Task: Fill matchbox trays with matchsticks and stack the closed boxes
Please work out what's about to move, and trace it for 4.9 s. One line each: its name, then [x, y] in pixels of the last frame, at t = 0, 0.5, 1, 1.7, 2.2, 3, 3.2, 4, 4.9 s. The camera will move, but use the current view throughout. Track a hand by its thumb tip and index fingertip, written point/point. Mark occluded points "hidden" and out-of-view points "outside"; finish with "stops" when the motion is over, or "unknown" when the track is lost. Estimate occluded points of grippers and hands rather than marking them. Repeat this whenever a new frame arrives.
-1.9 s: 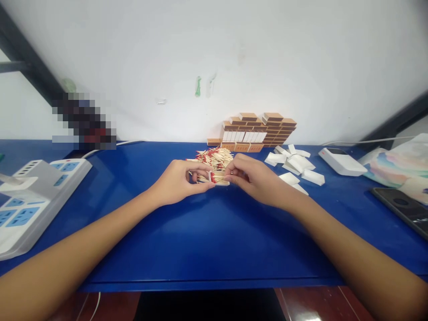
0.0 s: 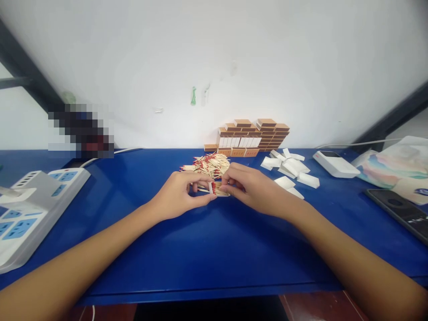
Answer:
white matchbox tray: [219, 189] [219, 190] [215, 181] [215, 175] [215, 174] [218, 178] [219, 178] [215, 177] [218, 179]
left hand: [215, 197]/[216, 185] [215, 198]/[217, 186] [212, 188]/[210, 178] [211, 181]/[207, 172] [210, 181]/[208, 170] [211, 186]/[210, 174] stops
right hand: [223, 187]/[227, 190] [224, 188]/[226, 191] [225, 183]/[218, 185] [223, 182]/[214, 176] [221, 180]/[209, 172] [222, 183]/[217, 178] [221, 183]/[216, 177] [218, 185]/[210, 175] [283, 122]/[283, 130]

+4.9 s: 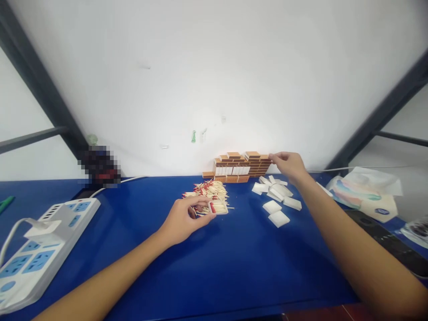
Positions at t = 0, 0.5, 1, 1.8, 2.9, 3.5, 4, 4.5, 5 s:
white matchbox tray: [219, 207] [222, 224] [223, 226] [225, 227] [226, 197] [225, 195] hidden hidden hidden
brown matchbox sleeve: [253, 154] [259, 144] [212, 204] [206, 192] [209, 199] [211, 195] [212, 204] [204, 189] [197, 174]
left hand: [214, 214]/[211, 202] [219, 233]/[219, 214] [213, 210]/[209, 198] [204, 202]/[202, 188] [207, 204]/[207, 194] [207, 202]/[207, 194] [215, 214]/[209, 198] [202, 194]/[198, 188] [195, 178]/[193, 176]
right hand: [267, 155]/[269, 161] [261, 144]/[270, 149] [218, 198]/[223, 206] [226, 238]/[223, 220] [224, 200]/[220, 189] [221, 200]/[219, 189] [212, 214]/[205, 189] [222, 196]/[220, 180] [239, 184]/[235, 186]

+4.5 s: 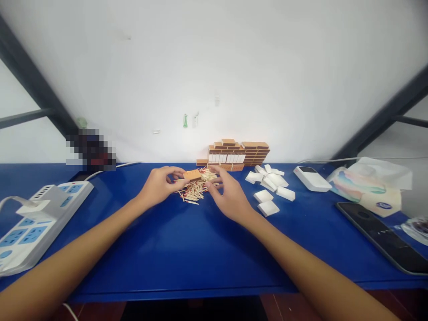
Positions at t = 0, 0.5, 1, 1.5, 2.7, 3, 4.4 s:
brown matchbox sleeve: [192, 176] [189, 161] stops
white matchbox tray: [263, 196] [263, 196] [263, 196] [251, 195] [207, 210] stops
left hand: [189, 181]/[187, 175] [187, 165]/[186, 163] [178, 165]/[176, 165] [187, 190]/[185, 190] [201, 219]/[200, 206] stops
right hand: [208, 183]/[207, 168] [229, 172]/[225, 174] [253, 172]/[256, 177] [252, 193]/[264, 197] [215, 198]/[218, 201] stops

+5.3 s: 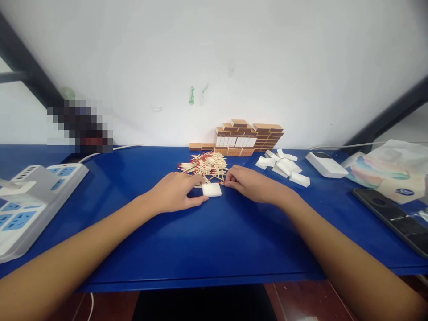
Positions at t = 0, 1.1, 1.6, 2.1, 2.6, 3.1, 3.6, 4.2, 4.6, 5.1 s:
small bunch of red-tipped matchsticks: [223, 182] [211, 192] [213, 194] [213, 197] [212, 198] [211, 195] [212, 197] hidden hidden hidden
right hand: [225, 183]/[229, 187] [217, 190]/[218, 193] [216, 189]/[216, 192] [217, 188]/[220, 192] [217, 197]/[222, 200] [217, 194]/[221, 196] [219, 195]/[223, 200] [215, 174]/[225, 183] [211, 174]/[220, 181] [218, 179]/[219, 182]

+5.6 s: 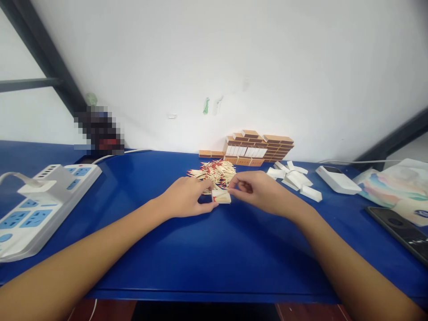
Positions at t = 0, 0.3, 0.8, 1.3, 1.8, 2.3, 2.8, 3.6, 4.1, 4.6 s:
right hand: [232, 191]/[236, 195] [230, 200]/[232, 204] [234, 186]/[235, 190] [236, 186]/[230, 184] [236, 183]/[234, 185] [232, 184]/[224, 183] [229, 185]/[226, 186] [232, 185]/[234, 188] [234, 182]/[236, 184] [226, 197]/[228, 201]

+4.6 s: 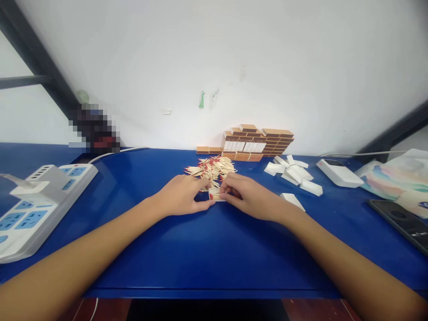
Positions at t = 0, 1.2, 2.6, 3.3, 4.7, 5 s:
right hand: [223, 194]/[225, 198] [227, 189]/[231, 194] [235, 181]/[234, 183] [234, 184]/[236, 187] [228, 184]/[231, 188] [221, 189]/[224, 192]

